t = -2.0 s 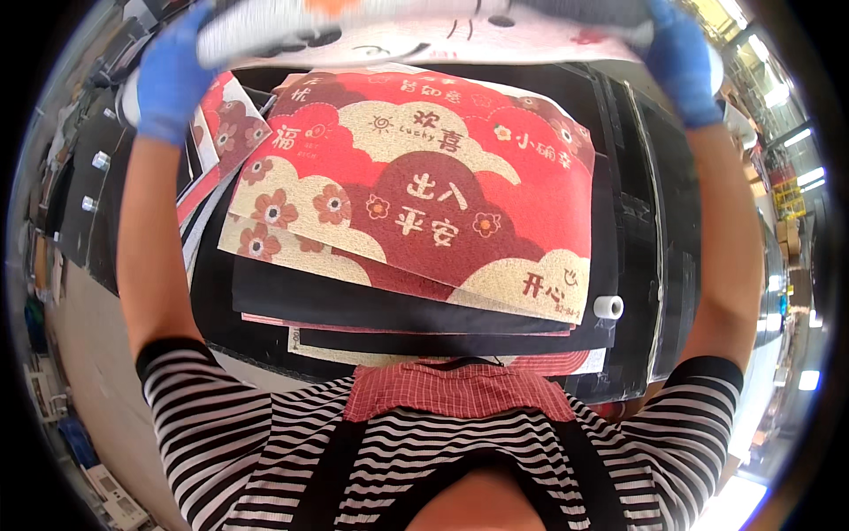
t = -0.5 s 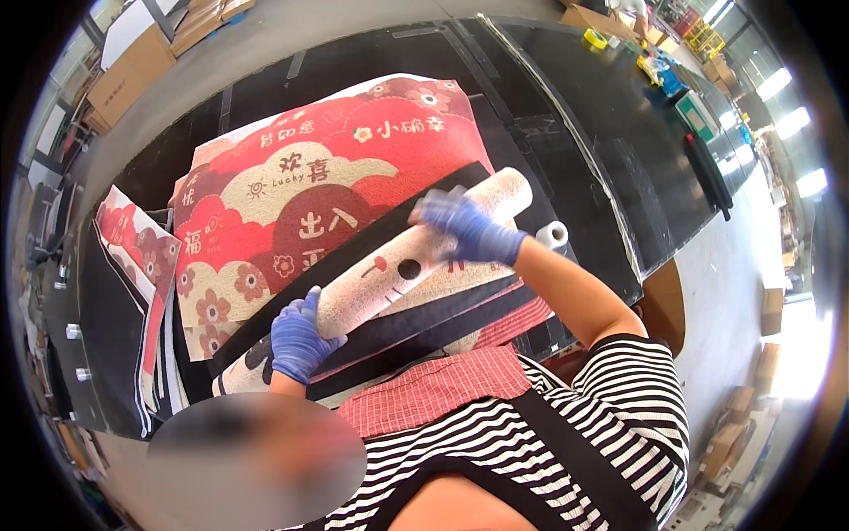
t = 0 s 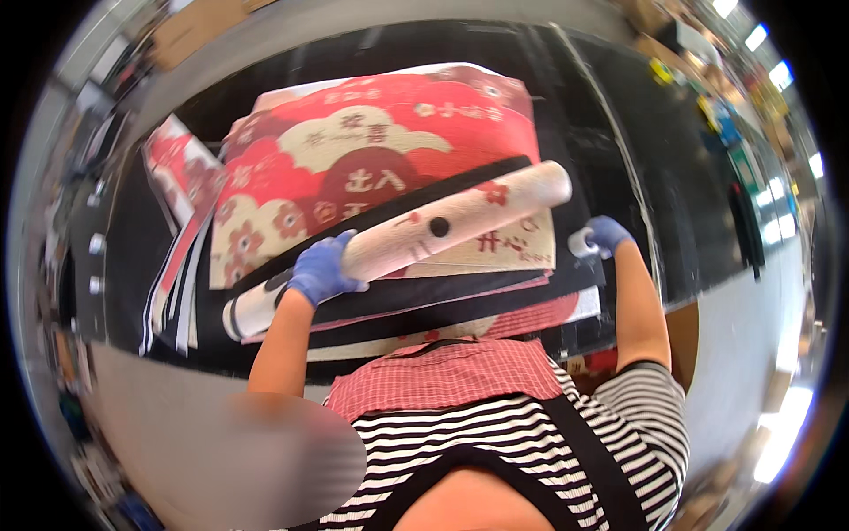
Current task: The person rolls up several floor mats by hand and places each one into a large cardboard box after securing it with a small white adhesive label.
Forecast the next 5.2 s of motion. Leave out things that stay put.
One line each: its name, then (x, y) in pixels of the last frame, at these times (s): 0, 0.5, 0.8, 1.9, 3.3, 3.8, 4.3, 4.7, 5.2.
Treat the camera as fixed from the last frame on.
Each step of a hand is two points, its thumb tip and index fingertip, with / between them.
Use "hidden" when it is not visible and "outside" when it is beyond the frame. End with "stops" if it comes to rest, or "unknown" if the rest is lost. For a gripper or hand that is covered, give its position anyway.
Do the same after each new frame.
pale pink cartoon cat mat: (398, 243) (390, 248) (381, 257) (366, 200) (377, 170) (411, 255) (396, 155) (400, 136) (430, 153)
small white roll of wrapping film: (582, 242) (421, 201) (379, 214) (378, 226) (387, 176) (431, 296) (411, 188) (402, 172) (580, 232)
left hand: (361, 290)/(349, 233) (371, 288)/(357, 229) (375, 234)/(370, 225) (356, 223)/(334, 172) (375, 193)/(352, 144) (402, 263)/(393, 223) (381, 171)/(369, 119) (396, 154)/(393, 111) (391, 186)/(395, 140)
right hand: (589, 241)/(589, 241) (419, 208)/(413, 192) (385, 215)/(384, 200) (378, 211)/(367, 200) (379, 186)/(373, 164) (426, 297)/(419, 275) (405, 177)/(397, 169) (404, 173)/(399, 165) (586, 228)/(581, 248)

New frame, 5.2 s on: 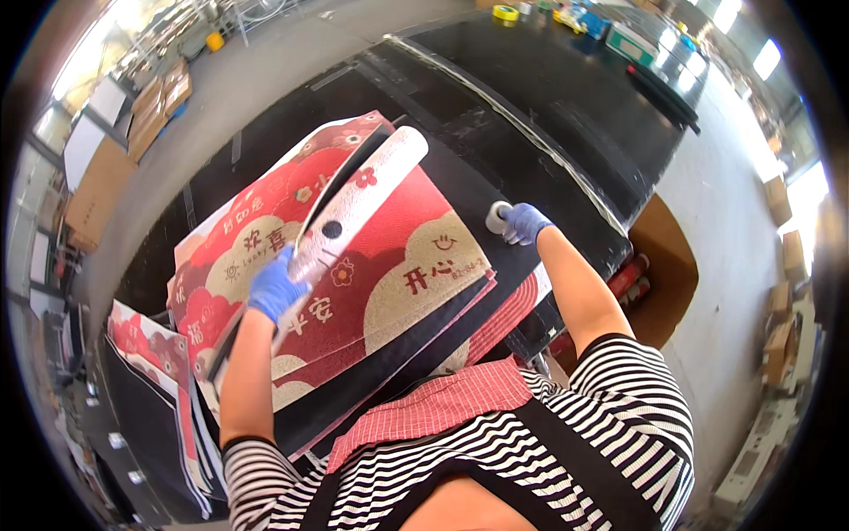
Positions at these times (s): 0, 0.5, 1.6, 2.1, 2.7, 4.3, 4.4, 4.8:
pale pink cartoon cat mat: (325, 236) (571, 271) hidden hidden hidden hidden hidden hidden
red floral mat with Chinese characters: (365, 348) (365, 348) (365, 348) (365, 348) (365, 348) (190, 413) (202, 360) (341, 294)
red floral mat with Chinese characters: (338, 272) (338, 272) (338, 272) (291, 292) (303, 273) hidden hidden (220, 210)
left hand: (310, 287)/(290, 243) (512, 349)/(493, 279) (413, 375)/(405, 362) (311, 382)/(286, 369) (313, 349)/(305, 333) (170, 470)/(170, 442) (161, 426)/(164, 405) (250, 356)/(253, 361)
right hand: (502, 209)/(509, 229) (557, 329)/(516, 288) (536, 265)/(531, 259) (428, 182)/(430, 189) (459, 247)/(466, 249) unknown

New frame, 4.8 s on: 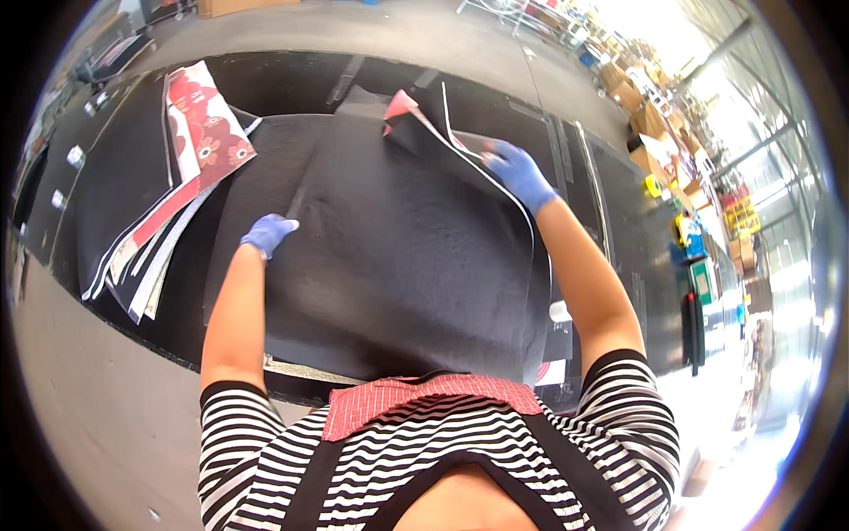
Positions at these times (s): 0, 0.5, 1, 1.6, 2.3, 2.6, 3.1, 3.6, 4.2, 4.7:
red floral mat with Chinese characters: (405, 252) (411, 265) (400, 235) (410, 214) (404, 246) (426, 265) (427, 289) (411, 263) (406, 270) (417, 270)
red floral mat with Chinese characters: (402, 105) (423, 157) (407, 130) hidden hidden hidden (408, 342) stops
left hand: (293, 223)/(282, 228) (295, 255)/(290, 244) (283, 240)/(279, 235) (282, 239)/(270, 235) (243, 325)/(244, 323) (245, 321)/(245, 314) (230, 261)/(246, 255) (273, 287)/(269, 291) (269, 298)/(259, 297) (393, 309)/(383, 276)
right hand: (481, 161)/(483, 149) (516, 239)/(531, 236) (481, 183)/(484, 189) (505, 141)/(509, 137) (498, 324)/(501, 331) (546, 324)/(539, 323) (568, 262)/(560, 261) (527, 292)/(533, 296) (527, 291)/(536, 289) (441, 307)/(454, 279)

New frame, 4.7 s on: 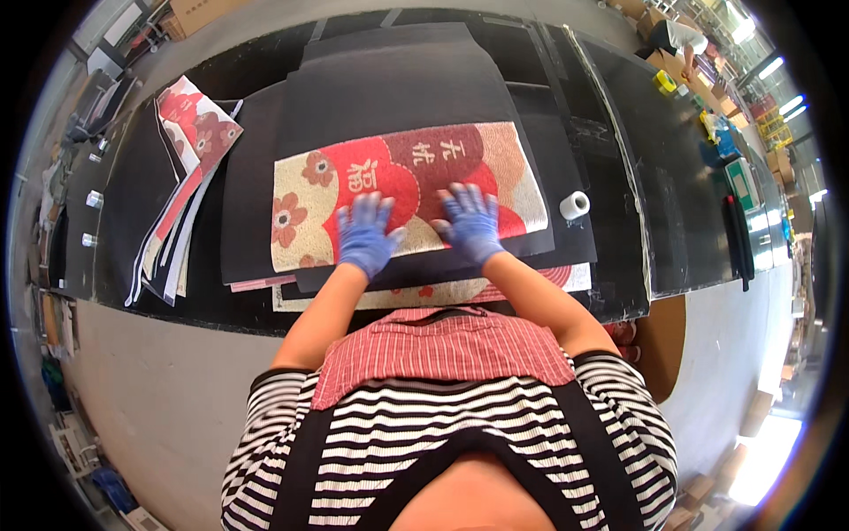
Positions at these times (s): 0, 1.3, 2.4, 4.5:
red floral mat with Chinese characters: (409, 186) (407, 196) (397, 154) (411, 143)
left hand: (393, 230)/(377, 199) (329, 246)/(322, 228) (345, 162)/(337, 150) (393, 165)/(393, 124)
right hand: (443, 220)/(453, 190) (499, 222)/(502, 201) (470, 125)/(483, 130) (424, 127)/(444, 128)

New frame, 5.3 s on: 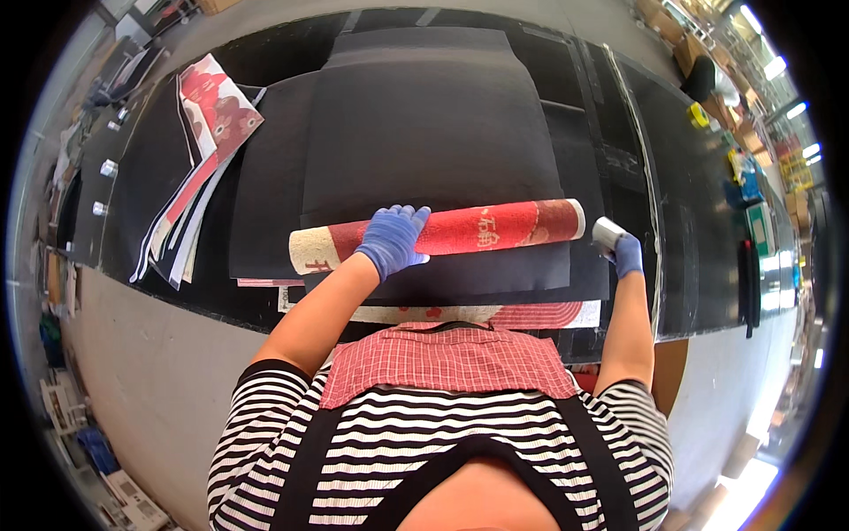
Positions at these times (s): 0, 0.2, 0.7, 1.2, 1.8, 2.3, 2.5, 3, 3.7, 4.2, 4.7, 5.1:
small white roll of wrapping film: (608, 234) (586, 199) (452, 191) (475, 264) (445, 209) (433, 158) (468, 256) (463, 140) (468, 216) (463, 153) (589, 236) (594, 245)
red floral mat with Chinese characters: (440, 232) (439, 232) (433, 234) (434, 263) (433, 177) (422, 128) (441, 176) (450, 178) (447, 210) (453, 143) (466, 150) (590, 243)
left hand: (427, 256)/(425, 208) (423, 257)/(420, 206) (435, 202)/(429, 201) (422, 242)/(433, 244) (427, 197)/(417, 136) (403, 146)/(401, 106) (424, 198)/(425, 161) (450, 231)/(433, 173) (442, 231)/(433, 192) (453, 156)/(458, 123) (450, 170)/(452, 128) (562, 269)/(563, 234)
right hand: (613, 235)/(609, 229) (575, 196)/(573, 192) (452, 190)/(455, 175) (459, 262)/(473, 232) (439, 209)/(438, 184) (424, 171)/(421, 147) (457, 257)/(454, 236) (458, 147)/(455, 136) (459, 224)/(460, 203) (459, 150)/(454, 140) (583, 236)/(581, 238) (555, 293)/(560, 266)

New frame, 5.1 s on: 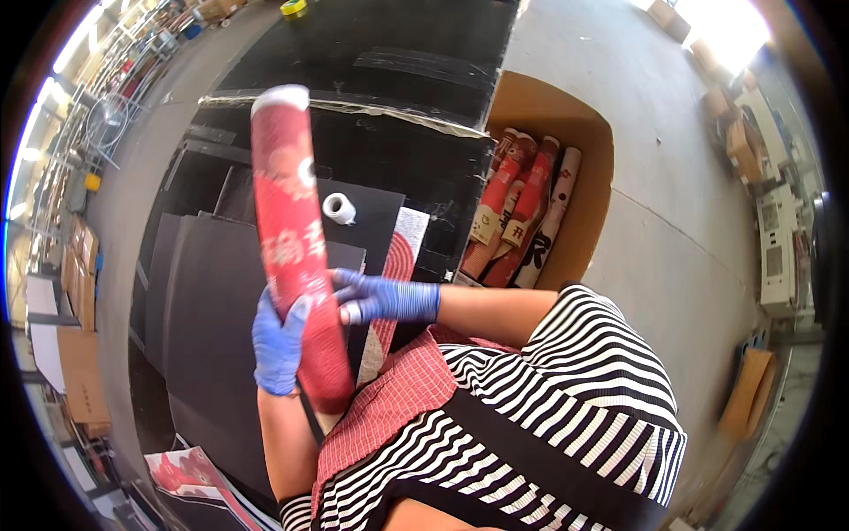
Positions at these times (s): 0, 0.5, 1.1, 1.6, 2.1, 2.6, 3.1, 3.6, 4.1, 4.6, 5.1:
red floral mat with Chinese characters: (297, 252) (513, 214) (522, 197) hidden hidden hidden hidden hidden hidden hidden hidden
red floral mat with Chinese characters: (219, 319) (219, 319) (219, 319) (252, 343) (267, 352) (280, 344) stops
left hand: (305, 302)/(286, 279) (469, 279)/(443, 241) (355, 402)/(318, 388) (317, 438)/(313, 436) (231, 433)/(220, 432) (279, 452)/(278, 458) (277, 451)/(271, 456) (302, 380)/(276, 377) (315, 429)/(287, 425) (276, 430)/(272, 429) (291, 430)/(277, 427)
right hand: (338, 303)/(331, 271) (533, 181)/(513, 182) (444, 208)/(437, 205) (335, 242)/(344, 243) (259, 213)/(259, 222) (317, 238)/(318, 222) (322, 248)/(322, 230) (301, 341)/(281, 316) (338, 296)/(315, 278) (303, 271)/(304, 266) (312, 285)/(302, 271)

